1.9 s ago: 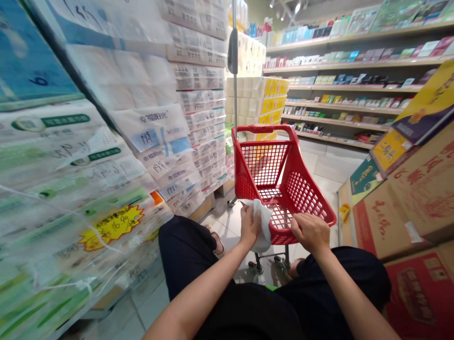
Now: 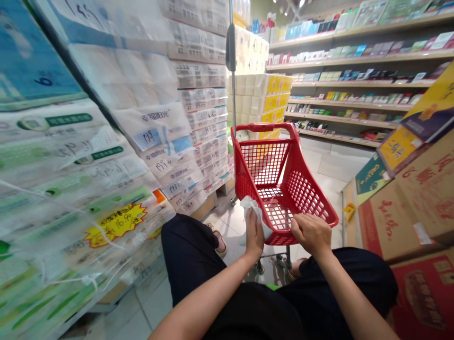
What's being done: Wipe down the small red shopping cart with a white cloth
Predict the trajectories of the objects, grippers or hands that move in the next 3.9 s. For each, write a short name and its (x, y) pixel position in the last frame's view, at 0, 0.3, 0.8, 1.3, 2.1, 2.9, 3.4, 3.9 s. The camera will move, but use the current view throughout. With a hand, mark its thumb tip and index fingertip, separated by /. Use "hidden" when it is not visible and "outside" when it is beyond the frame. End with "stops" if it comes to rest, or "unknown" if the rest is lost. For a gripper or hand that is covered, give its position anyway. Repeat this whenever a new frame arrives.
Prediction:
white cloth: (255, 216) (253, 209) (249, 202) (252, 205) hidden (250, 201) (249, 200) hidden
left hand: (257, 217)/(256, 207) (251, 203)/(251, 194) (257, 205)/(257, 199) (253, 200)/(254, 193) unknown

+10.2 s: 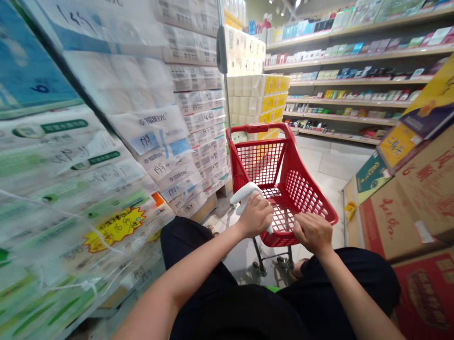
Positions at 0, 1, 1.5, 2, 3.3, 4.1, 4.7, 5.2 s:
small red shopping cart: (277, 187) (262, 181) (262, 181) (261, 182) (265, 182) stops
white cloth: (248, 196) (262, 197) (214, 163) (230, 177) (246, 189) (233, 197) (237, 194) (236, 194)
left hand: (273, 216)/(272, 215) (284, 206)/(284, 200) (231, 168)/(229, 162) (248, 182)/(248, 176) (255, 199)/(247, 184) (236, 200)/(235, 199) (237, 190)/(235, 187) (241, 201)/(242, 189)
right hand: (296, 221)/(296, 225) (297, 208)/(303, 191) (290, 209)/(292, 207) (288, 211)/(287, 211) (288, 213)/(292, 196) (286, 214)/(289, 199) (285, 215)/(287, 202) (285, 215)/(286, 206)

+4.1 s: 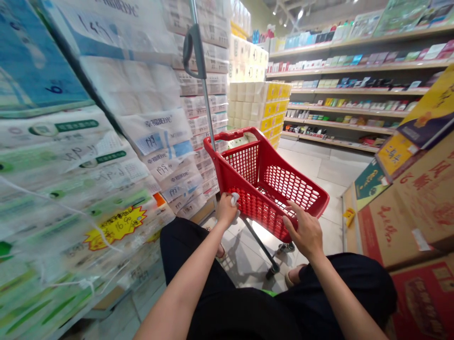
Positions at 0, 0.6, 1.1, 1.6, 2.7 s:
white cloth: (233, 199) (238, 197) (237, 197) (244, 198) (248, 203)
left hand: (237, 202)/(236, 201) (238, 193)/(236, 190) (241, 204)/(243, 192) (248, 208)/(246, 194) (252, 213)/(251, 199)
right hand: (286, 218)/(289, 203) (285, 218)/(287, 206) (285, 218)/(286, 210) (287, 217)/(289, 220) (286, 218)/(290, 222)

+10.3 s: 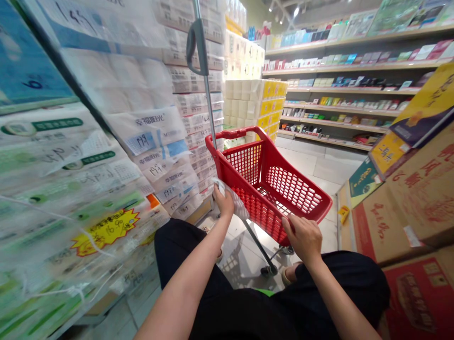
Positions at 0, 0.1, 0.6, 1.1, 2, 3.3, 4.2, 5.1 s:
white cloth: hidden (225, 184) (231, 167) (271, 205) (256, 198) (227, 171) (281, 234) hidden

